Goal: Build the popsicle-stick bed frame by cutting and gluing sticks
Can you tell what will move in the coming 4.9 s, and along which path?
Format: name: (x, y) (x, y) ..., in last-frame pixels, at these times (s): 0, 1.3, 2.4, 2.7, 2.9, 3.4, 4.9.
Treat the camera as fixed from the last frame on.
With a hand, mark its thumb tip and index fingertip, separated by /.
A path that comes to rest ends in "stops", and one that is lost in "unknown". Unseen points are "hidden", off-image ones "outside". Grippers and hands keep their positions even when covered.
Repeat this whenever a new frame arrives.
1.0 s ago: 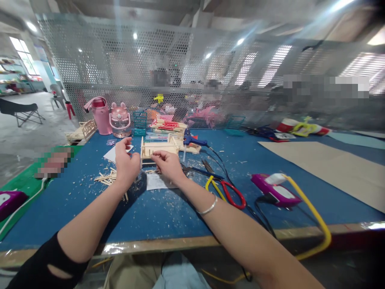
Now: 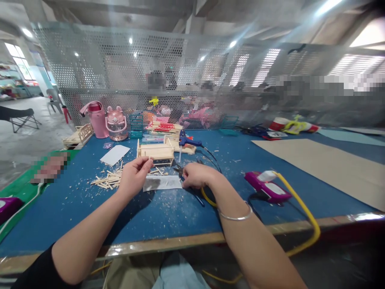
blue-handled cutting pliers: (185, 176) (159, 146) (164, 161) (163, 163) (163, 163) (161, 164) (176, 174)
short wooden stick: (150, 160) (144, 163) (149, 159) (148, 158) (148, 159) (147, 158) (143, 156)
left hand: (153, 160)/(154, 160) (155, 158)/(151, 169) (151, 160)/(154, 167) (150, 160)/(153, 169) (150, 161)/(152, 170) (148, 161)/(149, 171) (145, 153)/(144, 156)
right hand: (185, 187)/(189, 186) (159, 162)/(161, 157) (178, 173)/(161, 148) (177, 173)/(159, 151) (178, 174)/(160, 153) (169, 172)/(157, 157) (182, 182)/(173, 168)

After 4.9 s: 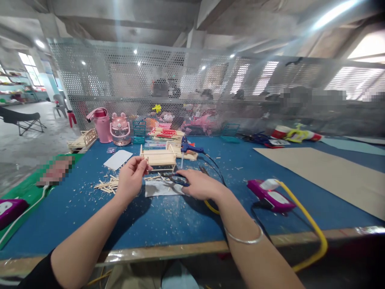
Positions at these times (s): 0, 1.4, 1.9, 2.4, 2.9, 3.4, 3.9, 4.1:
blue-handled cutting pliers: (179, 180) (173, 196) stops
scissors with red and yellow handles: (210, 197) (217, 178) (178, 183) (175, 182) (176, 185) stops
short wooden stick: (146, 161) (155, 169) (157, 172) (157, 173) (158, 175) stops
left hand: (149, 159)/(148, 162) (158, 167)/(160, 169) (159, 174)/(162, 177) (158, 177)/(163, 177) (160, 178)/(160, 185) (161, 176)/(161, 182) (160, 177)/(161, 179) (159, 178)/(160, 183)
right hand: (184, 189)/(175, 174) (214, 188)/(214, 176) (170, 193)/(176, 177) (166, 195)/(172, 175) (168, 193)/(172, 179) (169, 200)/(173, 175) stops

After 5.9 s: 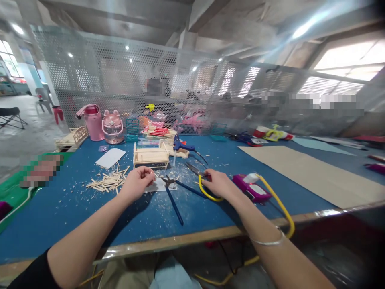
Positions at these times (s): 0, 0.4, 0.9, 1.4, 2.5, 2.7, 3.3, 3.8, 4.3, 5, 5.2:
blue-handled cutting pliers: (173, 189) (173, 189) (173, 189) (173, 189) (173, 189) (179, 189) (184, 183) (180, 181) (215, 193) stops
scissors with red and yellow handles: (203, 177) (207, 177) (207, 177) (207, 177) (207, 177) (207, 177) (207, 177) (207, 177) (204, 176) (176, 145) (168, 158)
short wooden stick: (153, 173) (149, 166) (145, 157) (143, 157) (149, 165) (151, 167) (153, 168) (154, 177) (155, 170) (160, 157) (152, 156)
left hand: (157, 174)/(154, 176) (152, 167)/(150, 168) (132, 157)/(129, 152) (135, 167)/(136, 152) (150, 163)/(151, 162) (150, 164)/(152, 164) (159, 170)/(158, 177) (155, 178)/(153, 187) (160, 171)/(158, 177) (165, 159)/(161, 162) (156, 155)/(156, 157)
right hand: (207, 180)/(206, 179) (150, 172)/(147, 172) (145, 158)/(145, 162) (143, 159)/(141, 162) (176, 181)/(181, 179) (186, 190)/(189, 186) (193, 179)/(194, 183) (194, 180)/(193, 182) (207, 183)/(207, 177) (172, 156)/(171, 142) (158, 164)/(160, 151)

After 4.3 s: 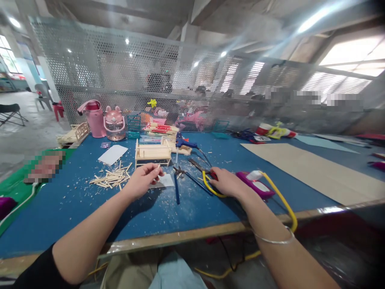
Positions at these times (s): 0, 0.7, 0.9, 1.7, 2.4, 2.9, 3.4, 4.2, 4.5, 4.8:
scissors with red and yellow handles: (207, 173) (179, 142) (171, 155) (165, 165) (166, 165) (166, 165) (166, 166) stops
short wooden stick: (159, 167) (164, 154) (156, 153) (154, 161) stops
left hand: (164, 168)/(162, 174) (170, 156)/(165, 159) (160, 151)/(159, 153) (156, 161)/(158, 160) (158, 162)/(161, 160) (156, 161)/(159, 165) (157, 161)/(156, 167) (156, 163)/(152, 172) (155, 162)/(153, 171) (155, 162)/(154, 170)
right hand: (210, 180)/(210, 174) (176, 153)/(174, 138) (162, 161)/(163, 148) (157, 180)/(161, 159) (158, 184)/(159, 160) (158, 183)/(161, 159) (159, 184)/(159, 161) (158, 183)/(159, 160) (160, 176)/(158, 163) (163, 177)/(160, 166)

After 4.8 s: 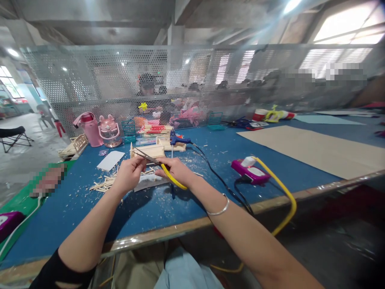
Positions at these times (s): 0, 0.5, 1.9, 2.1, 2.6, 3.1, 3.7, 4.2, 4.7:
left hand: (145, 161)/(146, 169) (149, 161)/(151, 167) (147, 162)/(151, 165) (146, 163)/(151, 163) (147, 163)/(151, 165) (147, 157)/(152, 161) (147, 159)/(147, 157) (145, 161)/(148, 159) (146, 162)/(150, 161)
right hand: (154, 174)/(152, 165) (153, 171)/(150, 163) (152, 189)/(150, 159) (152, 188)/(149, 160) (150, 187)/(149, 160) (151, 172)/(149, 163) (147, 178)/(151, 158) stops

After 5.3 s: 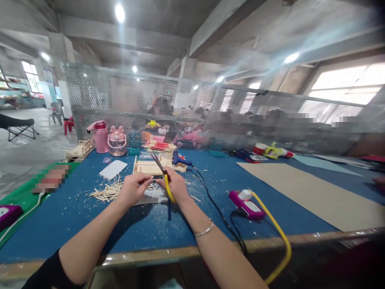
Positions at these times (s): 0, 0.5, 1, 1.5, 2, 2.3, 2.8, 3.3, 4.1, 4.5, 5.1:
scissors with red and yellow handles: (165, 174) (165, 176) (160, 181) (159, 183) (160, 182) (160, 183) (160, 183) (180, 169) (207, 202) stops
short wooden stick: (153, 179) (149, 175) (148, 173) (143, 178) (144, 177) (145, 178) (146, 178) (147, 171) (151, 179) (144, 171) (142, 170)
left hand: (152, 181)/(154, 180) (150, 177)/(152, 176) (147, 175)/(151, 175) (144, 176)/(147, 174) (145, 176)/(148, 175) (145, 176)/(149, 176) (145, 178)/(149, 177) (151, 173)/(147, 168) (153, 179)/(152, 184) (143, 173)/(144, 176) (136, 173)/(136, 165)
right hand: (156, 180)/(160, 169) (157, 180)/(161, 173) (152, 193)/(155, 177) (150, 198)/(153, 177) (148, 196)/(154, 176) (148, 197)/(153, 177) (149, 194)/(153, 178) (171, 175)/(175, 168) (155, 182)/(154, 184) (143, 171)/(145, 174) (143, 172)/(141, 174)

